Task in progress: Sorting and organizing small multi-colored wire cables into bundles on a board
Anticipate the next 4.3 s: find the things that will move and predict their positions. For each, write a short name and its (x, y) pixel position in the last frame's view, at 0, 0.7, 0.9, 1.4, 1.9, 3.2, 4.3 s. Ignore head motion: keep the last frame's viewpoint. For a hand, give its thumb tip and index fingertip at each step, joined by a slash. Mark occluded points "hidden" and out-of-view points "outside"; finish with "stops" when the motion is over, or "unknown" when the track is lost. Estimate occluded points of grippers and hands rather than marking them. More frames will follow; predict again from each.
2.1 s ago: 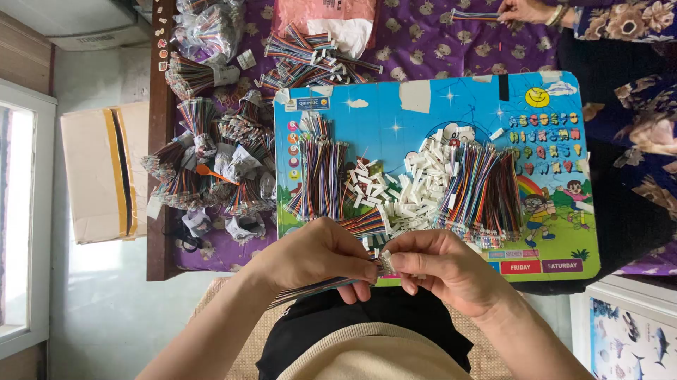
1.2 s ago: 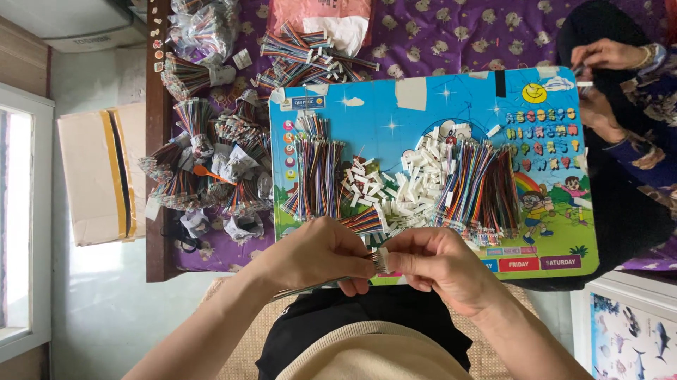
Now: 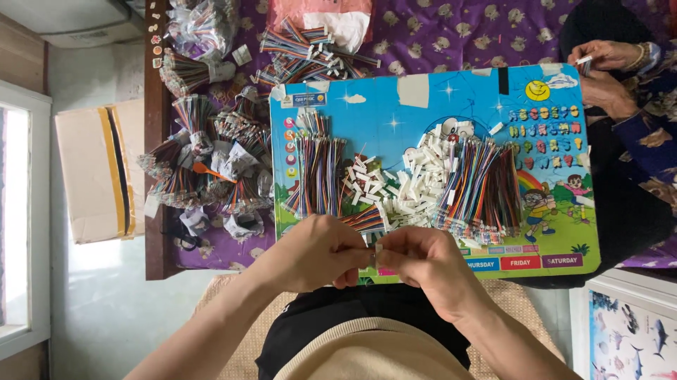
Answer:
multi-colored ribbon cable: hidden hidden hidden (308, 170) (371, 151) (362, 255) (362, 274)
left hand: (366, 257)/(352, 282) (356, 226)/(353, 237) (319, 204)/(299, 206) (309, 186)/(307, 191) (370, 208)/(364, 193) (395, 217)/(392, 226) (400, 242)/(395, 252)
right hand: (377, 259)/(376, 254) (378, 236)/(379, 234) (398, 219)/(399, 218) (349, 219)/(346, 217) (364, 220)/(356, 228) (403, 214)/(399, 229) (400, 205)/(421, 260)

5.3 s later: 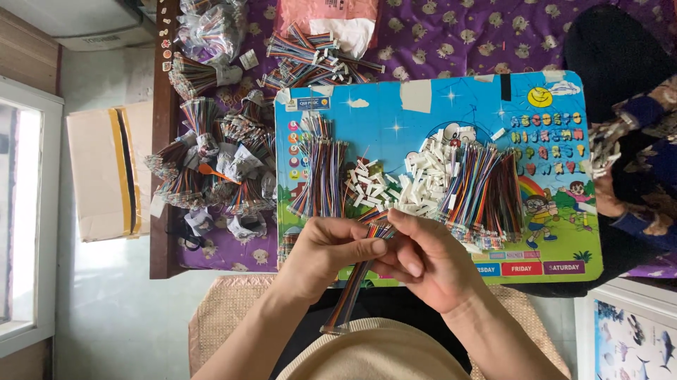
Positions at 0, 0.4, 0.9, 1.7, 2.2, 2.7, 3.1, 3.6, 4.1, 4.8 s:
multi-colored ribbon cable: (358, 279) (355, 281) (327, 270) (328, 283) (333, 273) (320, 274) (318, 273) (319, 269) (330, 267) (337, 265)
small white plastic connector: hidden hidden (396, 233) (384, 257) (387, 256) (387, 254) (387, 253) (383, 255) (380, 254) (378, 253)
left hand: (380, 246)/(377, 254) (398, 239)/(397, 257) (364, 248)/(370, 255) (371, 267)/(375, 277) (378, 268)/(376, 279) (368, 265)/(366, 278) (369, 265)/(366, 275) (365, 260)/(361, 272) (368, 263)/(359, 280) (361, 257)/(349, 281)
right hand: (390, 211)/(409, 267) (387, 208)/(389, 245) (393, 246)/(388, 207) (388, 250)/(385, 256) (389, 269)/(376, 249) (396, 257)/(383, 245) (396, 257)/(383, 246) (387, 262)/(380, 251) (374, 263)/(374, 264) (374, 262)/(371, 260)

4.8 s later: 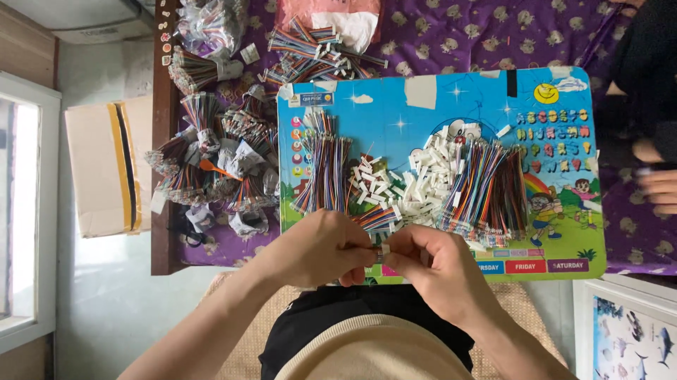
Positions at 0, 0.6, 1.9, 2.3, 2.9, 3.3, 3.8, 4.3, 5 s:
multi-colored ribbon cable: hidden hidden hidden (343, 173) (382, 172) (371, 180) (360, 200) (356, 261) (349, 271)
left hand: (369, 256)/(357, 280) (368, 254)/(366, 273) (349, 211)/(330, 206) (356, 196)/(349, 201) (384, 216)/(366, 201) (385, 223)/(390, 244) (374, 207)/(384, 211) (379, 208)/(386, 220) (392, 236)/(384, 251)
right hand: (381, 261)/(378, 259) (376, 260)/(376, 255) (391, 236)/(387, 235) (376, 222)/(369, 226) (373, 241)/(368, 240) (379, 242)/(387, 265) (377, 260)/(373, 279) (408, 227)/(408, 261) (393, 200)/(381, 231)

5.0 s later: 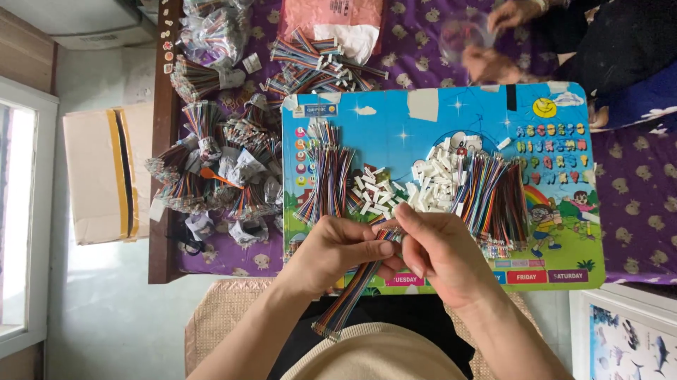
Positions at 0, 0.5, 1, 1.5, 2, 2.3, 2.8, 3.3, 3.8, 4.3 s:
multi-colored ribbon cable: (358, 283) (353, 289) (354, 286) (364, 288) (341, 284) (341, 291) (341, 299) (333, 290) stops
small white plastic connector: hidden hidden hidden hidden (393, 237) (390, 253) (399, 273) (396, 264) stops
left hand: (401, 249)/(393, 264) (395, 256)/(394, 266) (390, 253)/(394, 260) (397, 249)/(404, 266) (380, 254)/(386, 262) (385, 267)/(387, 277) (391, 286)/(396, 293) (383, 277)/(382, 289) stops
right hand: (400, 212)/(388, 243) (386, 222)/(375, 240) (406, 222)/(396, 260) (396, 228)/(384, 238) (399, 250)/(383, 223) (397, 256)/(385, 246) (390, 264)/(378, 258) (406, 265)/(392, 256) stops

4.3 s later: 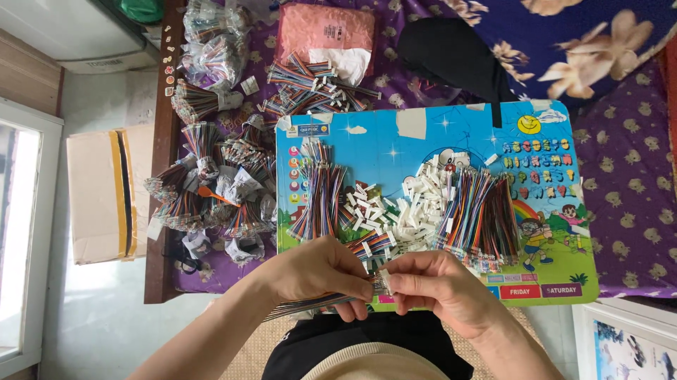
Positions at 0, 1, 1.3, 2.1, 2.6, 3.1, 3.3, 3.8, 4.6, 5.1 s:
multi-colored ribbon cable: (322, 301) (322, 302) (320, 299) (337, 295) (348, 289) (351, 282) (349, 282) (347, 278) stops
small white plastic connector: (385, 281) (383, 283) (383, 283) (381, 278) (385, 274) (382, 268) (384, 269) (384, 265) (377, 272) (374, 271)
left hand: (374, 295)/(369, 304) (373, 294)/(368, 304) (370, 290)/(366, 299) (373, 291)/(369, 306) (374, 280)/(369, 298) (373, 273)/(364, 293) (372, 273)/(359, 289) (369, 268)/(354, 281) (362, 271)/(345, 276) (362, 272)/(349, 279)
right hand: (391, 283)/(381, 273) (386, 285)/(380, 279) (382, 287)/(377, 284) (382, 286)/(378, 281) (386, 279)/(382, 269) (384, 274)/(380, 265) (386, 272)/(383, 264) (383, 268)/(380, 260) (374, 273)/(374, 269) (370, 273)/(369, 267)

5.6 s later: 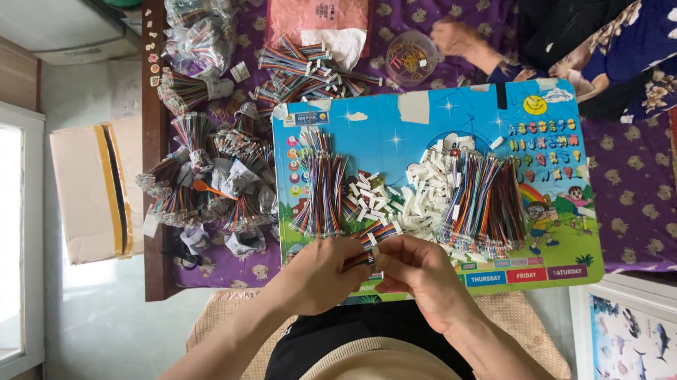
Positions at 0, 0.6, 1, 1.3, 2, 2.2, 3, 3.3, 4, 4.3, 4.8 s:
multi-colored ribbon cable: hidden hidden hidden hidden hidden hidden (434, 166) (405, 176) (405, 218) (422, 246) (425, 287)
small white plastic connector: (378, 269) (374, 255) (371, 253) (371, 253) (371, 253) (371, 253) (371, 253) (371, 253) (371, 253) (371, 253) hidden
small white plastic connector: hidden hidden hidden hidden hidden (433, 201) hidden hidden (463, 256) hidden hidden
left hand: (366, 268)/(346, 275) (338, 255)/(341, 239) (322, 225)/(304, 212) (363, 275)/(340, 232) (331, 199)/(333, 202) (324, 196)/(309, 173) (417, 245)/(416, 175) (426, 231)/(434, 238) (397, 183)/(409, 187) (430, 207)/(441, 217) (459, 252)/(463, 257)
right hand: (376, 262)/(373, 254) (433, 240)/(431, 228) (399, 261)/(405, 229) (396, 240)/(395, 220) (410, 212)/(412, 224) (443, 176)/(432, 192) (426, 230)/(421, 232) (416, 246)/(416, 248) (431, 274)/(451, 285) (455, 234)/(471, 258) (442, 221)/(436, 235)

